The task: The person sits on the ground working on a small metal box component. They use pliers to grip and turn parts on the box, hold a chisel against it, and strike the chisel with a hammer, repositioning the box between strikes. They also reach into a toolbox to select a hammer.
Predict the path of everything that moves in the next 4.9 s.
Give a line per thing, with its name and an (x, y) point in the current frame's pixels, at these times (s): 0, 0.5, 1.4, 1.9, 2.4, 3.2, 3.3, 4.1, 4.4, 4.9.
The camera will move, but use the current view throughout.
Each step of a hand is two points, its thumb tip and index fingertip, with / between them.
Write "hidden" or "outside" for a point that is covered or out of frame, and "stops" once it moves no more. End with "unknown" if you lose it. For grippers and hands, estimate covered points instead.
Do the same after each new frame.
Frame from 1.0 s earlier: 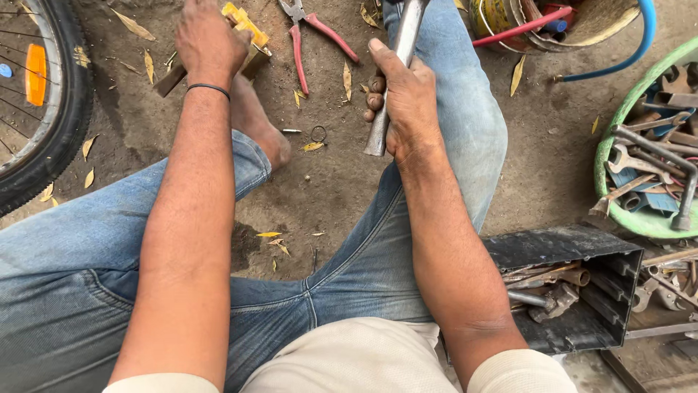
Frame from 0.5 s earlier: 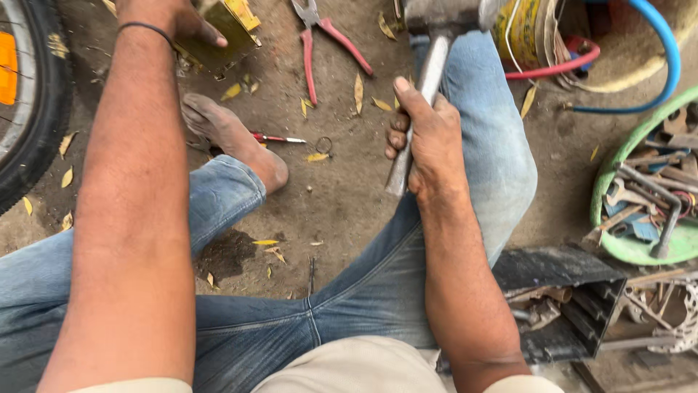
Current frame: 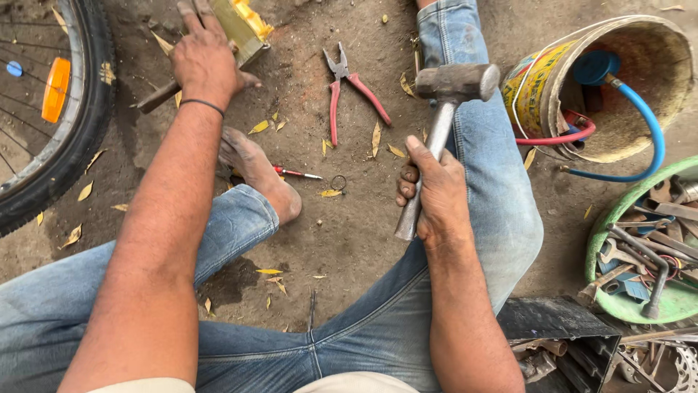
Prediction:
steel-handled hammer: (440, 131) (422, 116) (421, 116) (429, 117) (427, 122) (403, 92) (622, 48) (514, 87) (503, 105) (650, 18)
small yellow metal box: (239, 31) (253, 69) (235, 104) stops
dark steel chisel: (160, 96) (160, 96) (271, 65) hidden hidden (305, 34) (307, 36) (267, 33) (303, 50) (313, 47)
left hand: (254, 85)/(190, 2) (254, 100)/(220, 48) outside/(271, 11) unknown
right hand: (413, 140)/(417, 156) (397, 122)/(402, 135) (395, 120)/(403, 134) (404, 124)/(410, 139) (402, 130)/(410, 145) (383, 114)/(393, 124) (525, 59)/(524, 86) (448, 105)/(459, 115) (467, 108)/(469, 127) outside/(693, 28)

